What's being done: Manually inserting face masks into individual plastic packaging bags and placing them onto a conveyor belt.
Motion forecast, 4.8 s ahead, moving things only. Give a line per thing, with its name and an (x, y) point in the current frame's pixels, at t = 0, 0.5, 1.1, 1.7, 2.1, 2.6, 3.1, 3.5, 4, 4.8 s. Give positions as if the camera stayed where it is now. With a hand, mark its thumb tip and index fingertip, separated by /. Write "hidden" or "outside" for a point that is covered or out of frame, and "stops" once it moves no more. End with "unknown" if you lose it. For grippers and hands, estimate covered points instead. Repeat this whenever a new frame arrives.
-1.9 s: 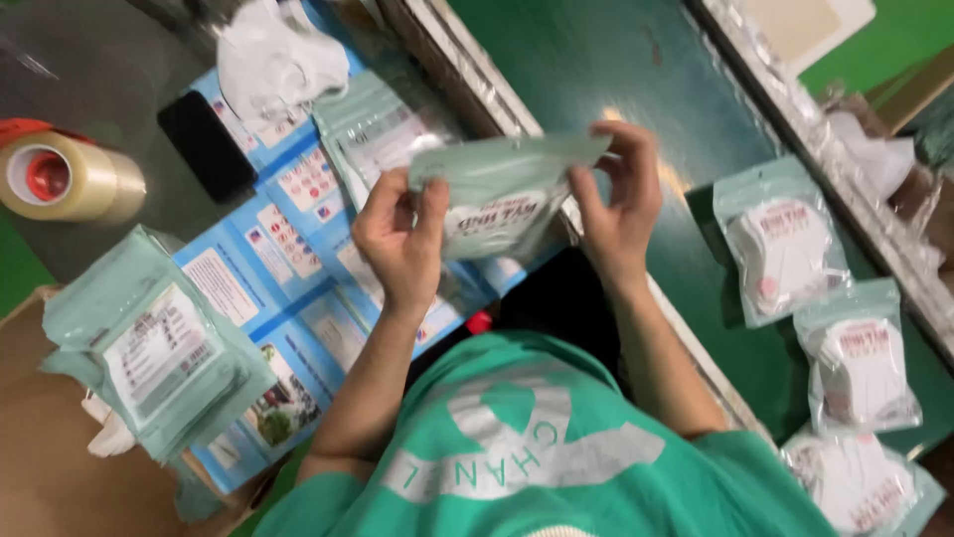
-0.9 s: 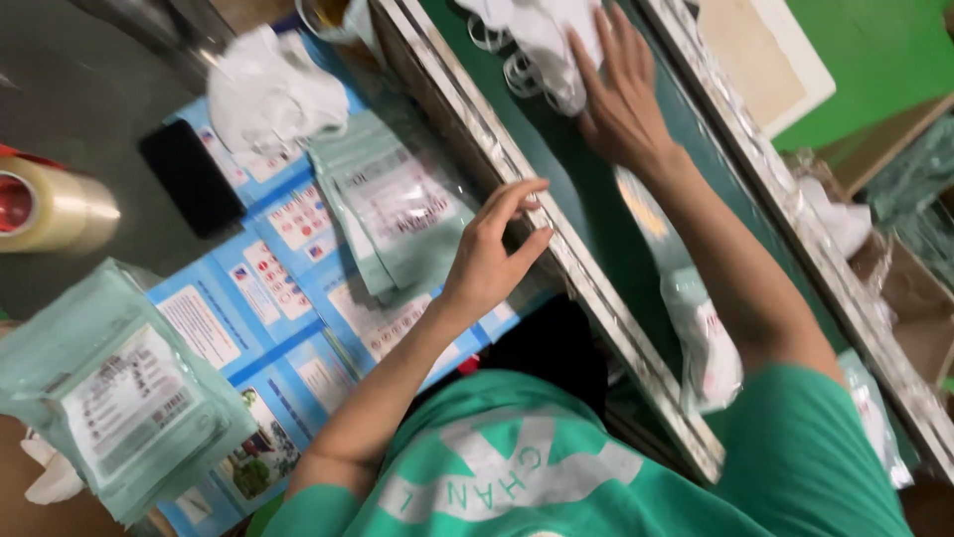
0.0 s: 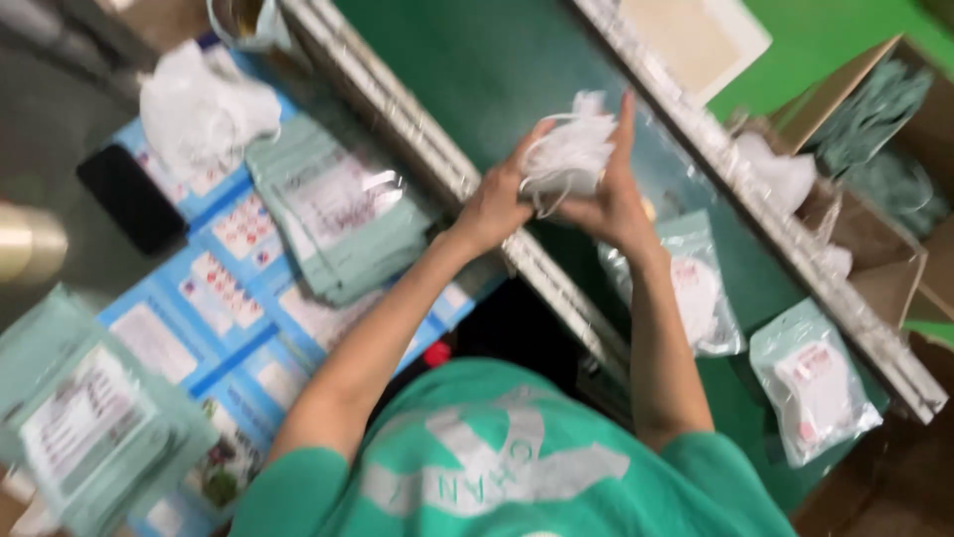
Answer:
green plastic mask bag: (337, 206) (337, 206) (321, 213) (345, 167) (299, 166) (420, 250) (479, 272) (616, 250) (636, 273) (692, 335)
bunch of white face masks: (569, 152) (582, 146) (411, 233) (422, 221) (399, 202) (443, 232) (487, 283) (626, 257) (665, 290) (736, 349)
bunch of white face masks: hidden hidden hidden hidden hidden hidden hidden hidden outside (574, 164)
left hand: (547, 204)/(544, 118) (556, 179)/(553, 100) (380, 230)/(381, 215) (349, 246)/(291, 221) (377, 213)/(376, 196) (411, 237)/(384, 195) (419, 232)/(425, 242) (509, 233)/(498, 185) (425, 169)/(389, 113) (564, 165)/(543, 74)
right hand: (538, 198)/(633, 82) (579, 180)/(617, 123) (427, 221)/(433, 200) (448, 191)/(447, 170) (450, 219)/(443, 222) (466, 239)/(466, 217) (545, 191)/(545, 194) (625, 188)/(628, 177) outside (550, 181)/(620, 104)

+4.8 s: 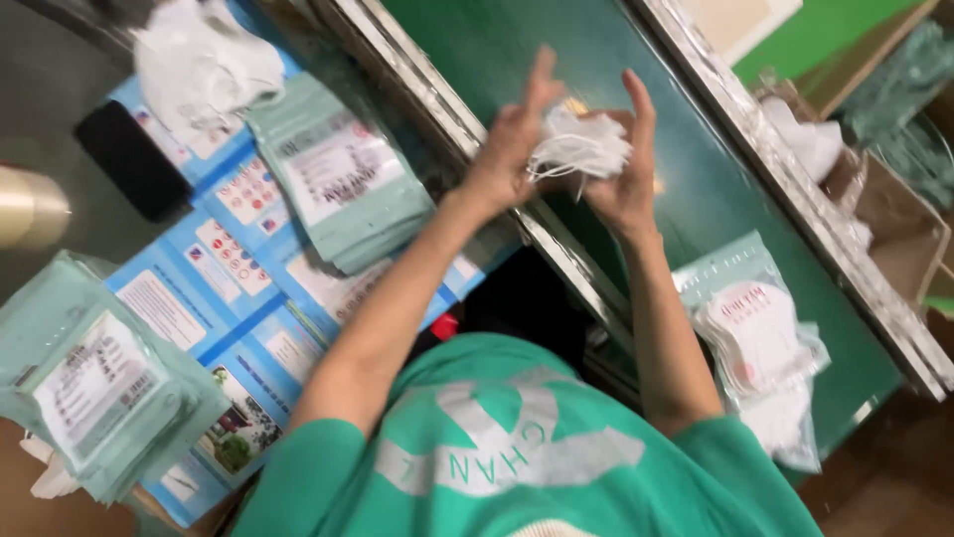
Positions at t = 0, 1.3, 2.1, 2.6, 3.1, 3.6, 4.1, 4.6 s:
green plastic mask bag: (338, 172) (359, 119) (417, 177) (466, 216) (633, 231) (787, 323) stops
bunch of white face masks: (578, 146) (427, 187) (412, 172) (465, 236) (625, 251) (793, 336) stops
bunch of white face masks: hidden hidden hidden hidden hidden outside (564, 72) (587, 114)
left hand: (567, 146)/(544, 47) (395, 217)/(383, 218) (455, 245)/(455, 222) (394, 196)/(397, 197) (505, 205)/(494, 174) (394, 140)/(381, 102) (522, 93)/(512, 43) (549, 124)/(536, 29)
right hand: (552, 164)/(628, 80) (444, 175)/(446, 155) (476, 179)/(476, 162) (538, 159)/(533, 160) (660, 172)/(665, 157) outside (567, 92)/outside (601, 143)/(626, 96)

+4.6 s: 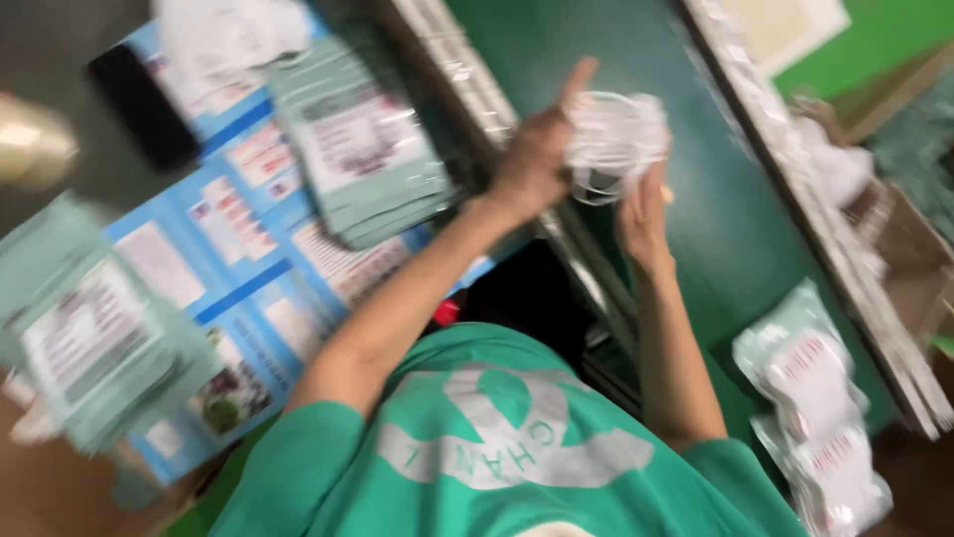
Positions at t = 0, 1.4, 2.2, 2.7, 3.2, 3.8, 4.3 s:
green plastic mask bag: (361, 142) (340, 148) (397, 121) (332, 114) (437, 185) (510, 230) (742, 352)
bunch of white face masks: (616, 139) (408, 199) (435, 186) (422, 148) (440, 185) (509, 254) (741, 363)
left hand: (576, 145)/(572, 51) (392, 195)/(384, 182) (362, 172)/(287, 136) (392, 165)/(378, 143) (458, 225)/(447, 195) (473, 204)/(474, 202) (497, 189)/(489, 142)
right hand: (628, 168)/(657, 123) (427, 187)/(433, 172) (449, 160)/(454, 134) (457, 190)/(442, 179) (501, 202)/(510, 176) (615, 179)/(612, 184) (631, 143)/(666, 53)

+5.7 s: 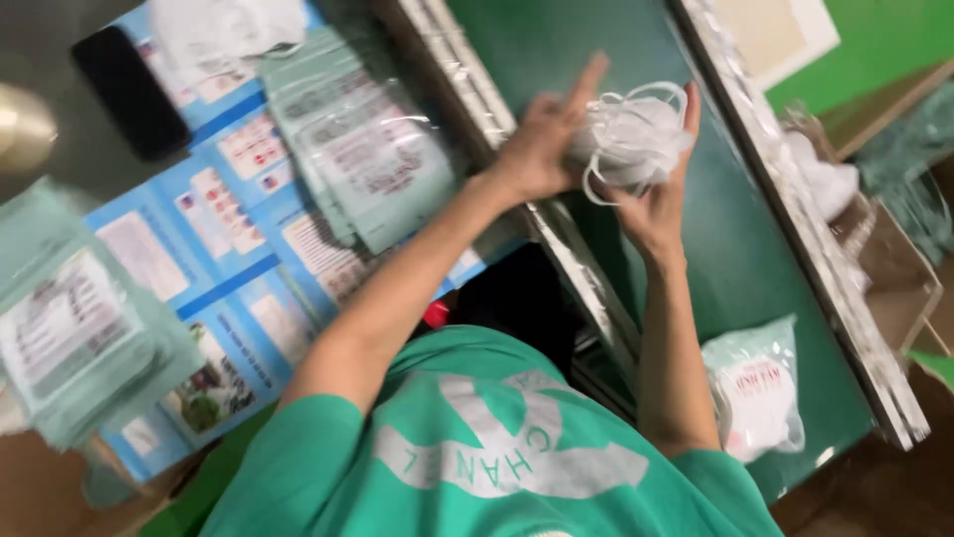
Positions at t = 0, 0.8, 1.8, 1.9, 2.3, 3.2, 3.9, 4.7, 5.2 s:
green plastic mask bag: (373, 161) (392, 157) (359, 125) (378, 118) (332, 94) (490, 215) (815, 393) stops
bunch of white face masks: (634, 142) (476, 206) (433, 183) (440, 174) (424, 150) (486, 230) (817, 401) stops
bunch of white face masks: hidden hidden hidden hidden hidden hidden hidden (650, 124) (656, 161)
left hand: (618, 171)/(601, 33) (425, 232)/(429, 211) (423, 222)/(414, 224) (349, 212)/(295, 191) (399, 176)/(385, 150) (429, 186)/(423, 181) (496, 189)/(495, 148) (578, 116)/(592, 75) (637, 209)/(614, 64)
right hand: (591, 179)/(689, 92) (484, 203)/(478, 196) (445, 168)/(451, 150) (454, 164)/(460, 141) (473, 195)/(461, 182) (575, 170)/(577, 158) (621, 117)/(670, 4) (683, 180)/(849, 61) (599, 233)/(708, 142)

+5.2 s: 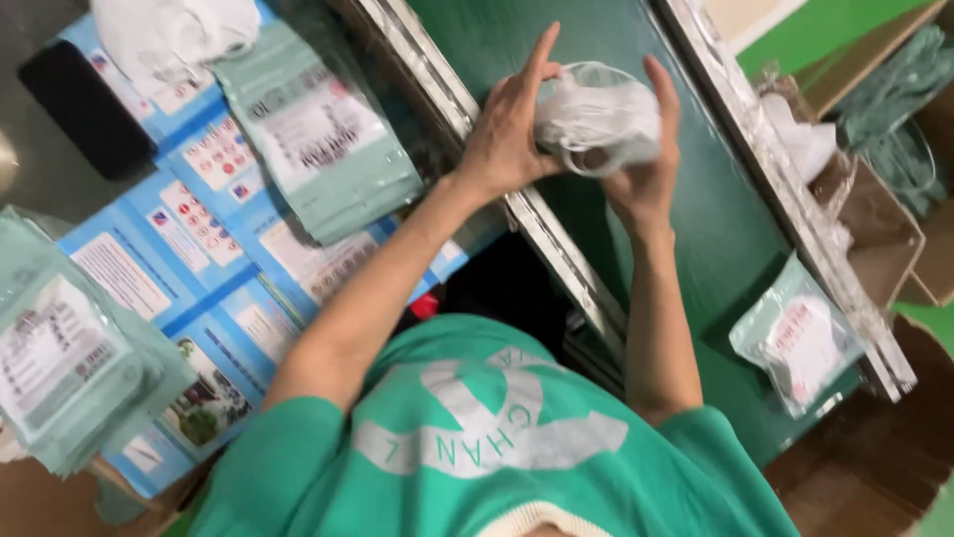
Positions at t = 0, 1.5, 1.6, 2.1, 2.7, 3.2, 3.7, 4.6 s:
green plastic mask bag: (320, 131) (290, 148) (305, 144) (332, 129) (370, 165) (414, 197) (594, 223) hidden
bunch of white face masks: (599, 119) (384, 190) (376, 193) (372, 163) (370, 159) (426, 219) (591, 242) hidden
left hand: (592, 172)/(546, 30) (342, 182)/(345, 163) (329, 166)/(318, 160) (371, 189)/(346, 156) (456, 256)/(455, 227) (342, 178)/(346, 175) (482, 212)/(461, 169) (492, 105)/outside
right hand: (553, 196)/(643, 94) (401, 171)/(404, 167) (393, 182)/(403, 178) (394, 164)/(410, 136) (441, 171)/(437, 152) (493, 152)/(496, 134) (621, 187)/(627, 185) (529, 36)/(505, 21)

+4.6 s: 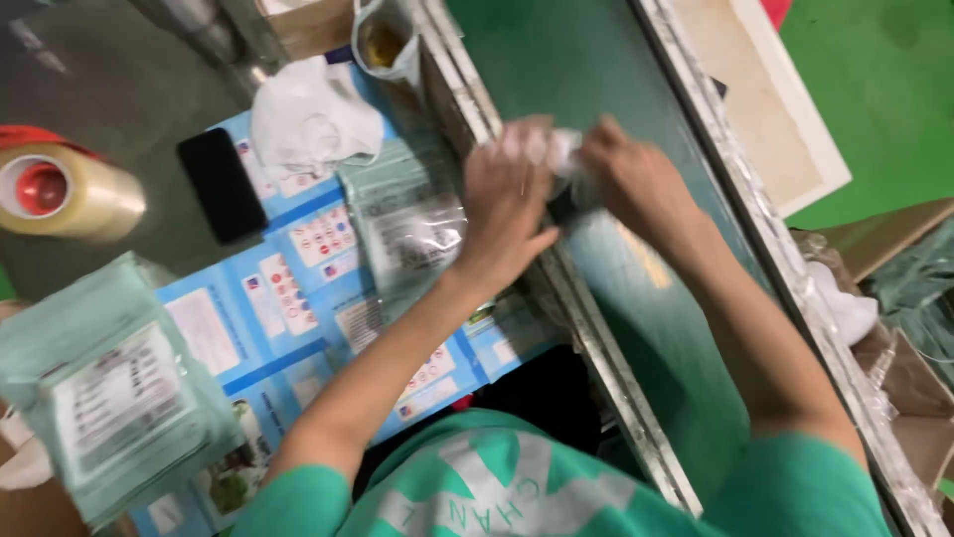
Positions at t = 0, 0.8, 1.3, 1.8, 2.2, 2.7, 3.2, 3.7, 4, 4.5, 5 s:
green plastic mask bag: (410, 227) (410, 227) (422, 247) (408, 242) (402, 273) (468, 265) (493, 240) (548, 348) (560, 363) (720, 386) (858, 421)
bunch of white face masks: (555, 155) (676, 285) (603, 245) (505, 284) (462, 291) (479, 268) (492, 221) (524, 309) (539, 353) (724, 397) hidden
left hand: (567, 227)/(555, 139) (631, 292)/(657, 218) (443, 287)/(443, 282) (429, 304)/(445, 276) (436, 277)/(440, 267) (433, 296)/(368, 262) (527, 317)/(530, 308) (502, 309)/(503, 295) (482, 298)/(473, 308) (531, 311)/(532, 281) (446, 282)/(440, 260)
right hand: (600, 169)/(582, 155) (656, 293)/(710, 251) (624, 260)/(622, 237) (524, 275)/(515, 262) (483, 283)/(486, 268) (507, 270)/(511, 240) (531, 272)/(524, 266) (556, 302)/(570, 283) (612, 275)/(607, 274) (725, 310)/(757, 302) (545, 20)/outside

